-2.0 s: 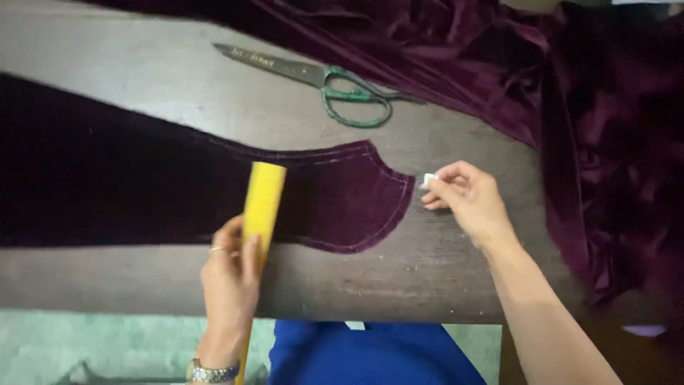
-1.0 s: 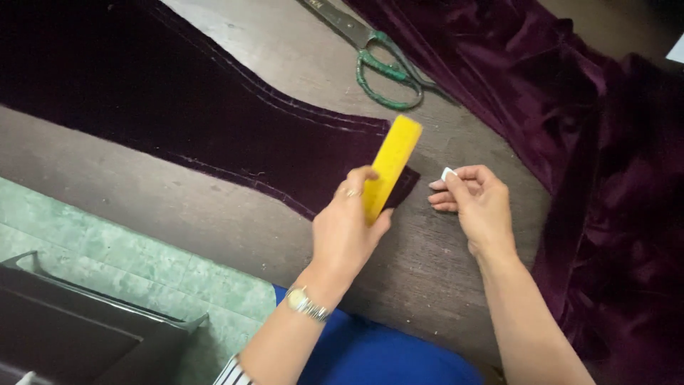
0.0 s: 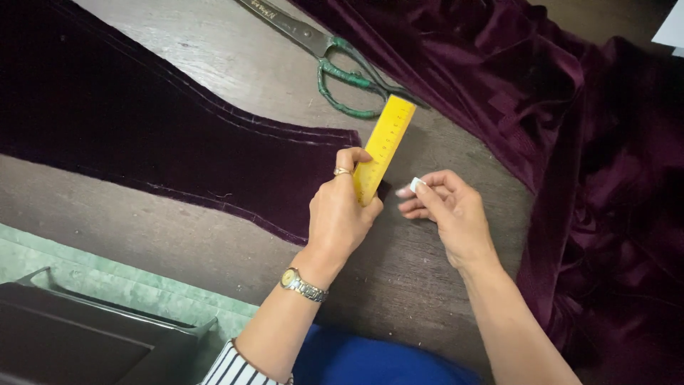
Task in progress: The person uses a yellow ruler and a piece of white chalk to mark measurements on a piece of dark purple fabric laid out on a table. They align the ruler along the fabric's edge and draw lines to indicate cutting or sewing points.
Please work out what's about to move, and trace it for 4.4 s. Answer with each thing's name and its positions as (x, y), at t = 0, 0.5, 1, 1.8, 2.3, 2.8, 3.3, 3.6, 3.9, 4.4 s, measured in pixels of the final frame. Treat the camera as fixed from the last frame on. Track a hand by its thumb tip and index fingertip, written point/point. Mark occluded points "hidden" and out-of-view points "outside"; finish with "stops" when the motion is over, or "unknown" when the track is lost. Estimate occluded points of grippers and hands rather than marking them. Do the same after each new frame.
yellow ruler: (384, 148) (307, 171) (278, 249) (250, 233) (274, 247) (282, 245) stops
white tailor's chalk: (417, 185) (383, 181) (356, 182) (355, 178) (350, 182) (332, 180) (319, 177) (318, 175) (316, 196) (303, 241)
long cut piece of purple velvet: (150, 128) (150, 128) (156, 144) (147, 129) (183, 147) (200, 157) (200, 162) (199, 165) (198, 168) (195, 173)
left hand: (372, 203)/(362, 160) (310, 207)/(298, 188) (279, 280)/(259, 249) (251, 262)/(234, 226) (277, 280)/(259, 249) (288, 279)/(270, 251) stops
right hand: (415, 183)/(415, 183) (383, 181)/(382, 176) (354, 182)/(356, 186) (354, 177)/(355, 177) (348, 181)/(348, 178) (330, 179)/(329, 178) (316, 176)/(318, 175) (317, 174)/(318, 173) (314, 195)/(318, 191) (304, 244)/(302, 233)

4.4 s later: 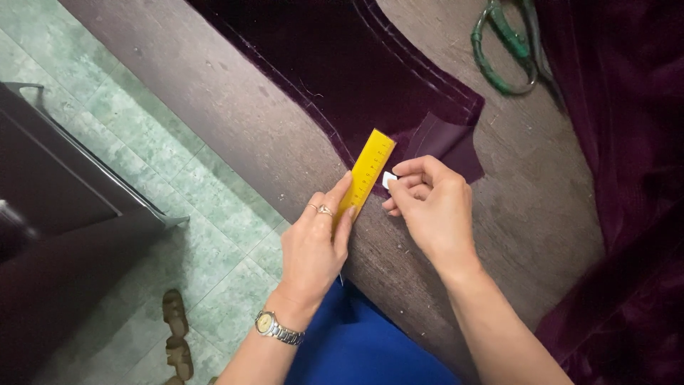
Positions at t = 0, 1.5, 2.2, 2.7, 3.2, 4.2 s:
yellow ruler: (367, 173) (368, 170) (360, 189) (358, 189) (356, 185) (311, 124)
white tailor's chalk: (389, 180) (435, 153) (394, 179) (390, 177) (374, 211) (352, 129)
left hand: (351, 209)/(351, 175) (355, 209)/(353, 174) (355, 207)/(353, 173) (354, 208)/(353, 172) (352, 209)/(351, 171) (290, 155)/(297, 119)
right hand: (391, 183)/(391, 172) (439, 158)/(443, 153) (395, 185)/(403, 176) (390, 176)/(395, 173) (374, 217)/(378, 207) (352, 138)/(356, 124)

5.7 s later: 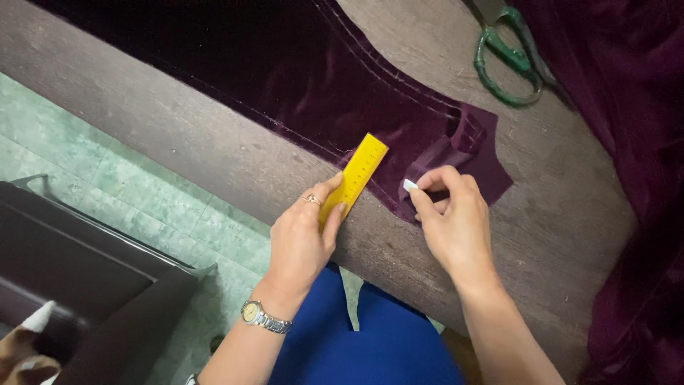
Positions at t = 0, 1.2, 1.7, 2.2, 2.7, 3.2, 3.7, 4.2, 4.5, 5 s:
yellow ruler: (356, 176) (343, 196) (343, 195) (341, 195) (322, 165) (325, 162) (324, 161) (318, 173) stops
white tailor's chalk: (409, 185) (381, 176) (370, 195) (347, 98) (429, 134) (425, 132) (382, 95) (366, 160) (355, 159) (349, 159)
long cut piece of purple velvet: (256, 53) (230, 43) (230, 43) (186, 16) (195, 23) (207, 27) stops
left hand: (342, 207)/(340, 179) (340, 206)/(340, 178) (343, 206)/(339, 176) (342, 206)/(341, 175) (309, 198)/(306, 166) (312, 195)/(311, 164) stops
right hand: (416, 193)/(419, 188) (381, 180)/(385, 174) (370, 203)/(374, 188) (356, 98)/(353, 96) (437, 138)/(436, 131) (432, 137)/(431, 130) (388, 98)/(387, 95) (371, 165)/(377, 157) (356, 162)/(363, 156) (349, 160)/(354, 155)

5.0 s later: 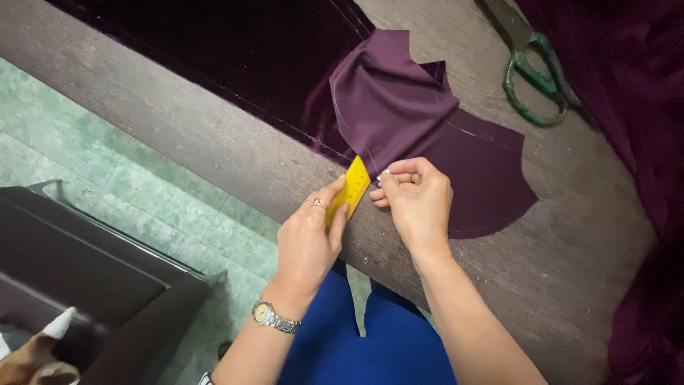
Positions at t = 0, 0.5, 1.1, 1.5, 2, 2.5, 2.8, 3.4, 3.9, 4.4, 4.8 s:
yellow ruler: (351, 187) (353, 188) (346, 190) (222, 183) (166, 129) outside outside (205, 1) (216, 4) (223, 15) (223, 17)
white tailor's chalk: (383, 176) (374, 199) (341, 47) (448, 108) (505, 165) (522, 195) (475, 183) (480, 208) (507, 203) (518, 203) (516, 195)
long cut piece of purple velvet: (262, 59) (262, 59) outside outside outside outside outside outside outside (213, 3) (216, 3)
left hand: (344, 207)/(344, 181) (348, 208)/(347, 177) (339, 205)/(339, 177) (209, 215)/(208, 184) (151, 155)/(156, 126) (129, 22)/outside (138, 15)/outside (169, 17)/outside (180, 14)/outside (189, 29)/(209, 1) (189, 26)/(210, 3)
right hand: (383, 177)/(386, 172) (376, 204)/(375, 193) (349, 50)/(351, 50) (451, 113)/(450, 116) (509, 171)/(508, 172) (519, 202)/(520, 205) (474, 188)/(473, 192) (476, 212)/(478, 218) (506, 207)/(506, 212) (516, 209)/(517, 211) (512, 203)/(510, 198)

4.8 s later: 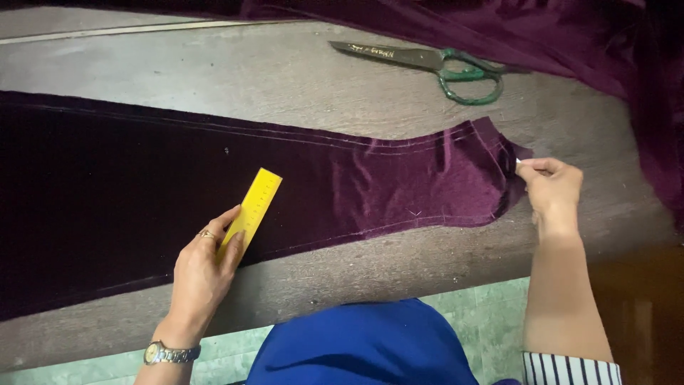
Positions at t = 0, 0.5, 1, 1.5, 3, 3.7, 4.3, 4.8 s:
yellow ruler: (252, 212) (252, 212) (300, 210) (243, 245) (234, 247) (248, 246) stops
white tailor's chalk: (519, 161) (522, 158) (366, 182) (407, 151) (425, 209) stops
left hand: (240, 237)/(237, 210) (240, 237)/(238, 210) (314, 207)/(312, 171) (266, 239)/(270, 208) (54, 280)/(55, 279) (60, 281)/(59, 281) (58, 280)/(58, 284) (65, 279)/(65, 282)
right hand: (522, 168)/(517, 166) (525, 162)/(525, 165) (366, 188)/(369, 182) (407, 156)/(413, 150) (423, 215)/(427, 212) stops

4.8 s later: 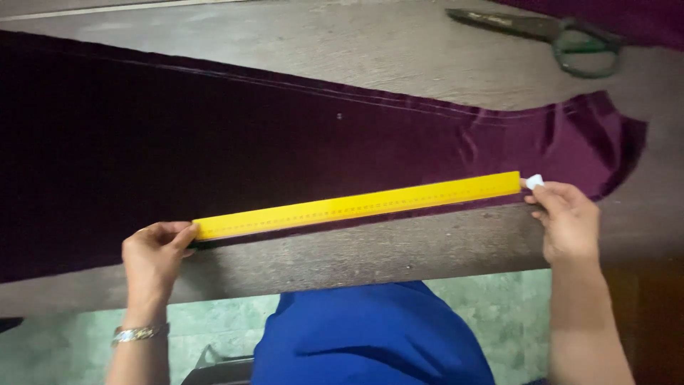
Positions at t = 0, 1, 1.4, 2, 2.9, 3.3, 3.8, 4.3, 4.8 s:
yellow ruler: (358, 206) (355, 206) (361, 205) (360, 205) (502, 179) (410, 197) (418, 197) (417, 196) (408, 200)
white tailor's chalk: (534, 182) (535, 181) (534, 181) (534, 181) (526, 211) (531, 206) (531, 202) stops
left hand: (195, 226)/(193, 229) (198, 226)/(194, 228) (196, 225)/(193, 228) (197, 225)/(193, 229) (464, 186)/(468, 191) (465, 185)/(474, 180) (460, 189)/(494, 183) (466, 192)/(486, 183) (457, 197)/(464, 188)
right hand: (534, 188)/(536, 187) (535, 187)/(540, 186) (534, 188)/(537, 188) (533, 187)/(536, 188) (523, 215)/(527, 214) (529, 210)/(534, 210) (532, 207)/(534, 206) (533, 206)/(535, 204) (528, 202)/(533, 200)

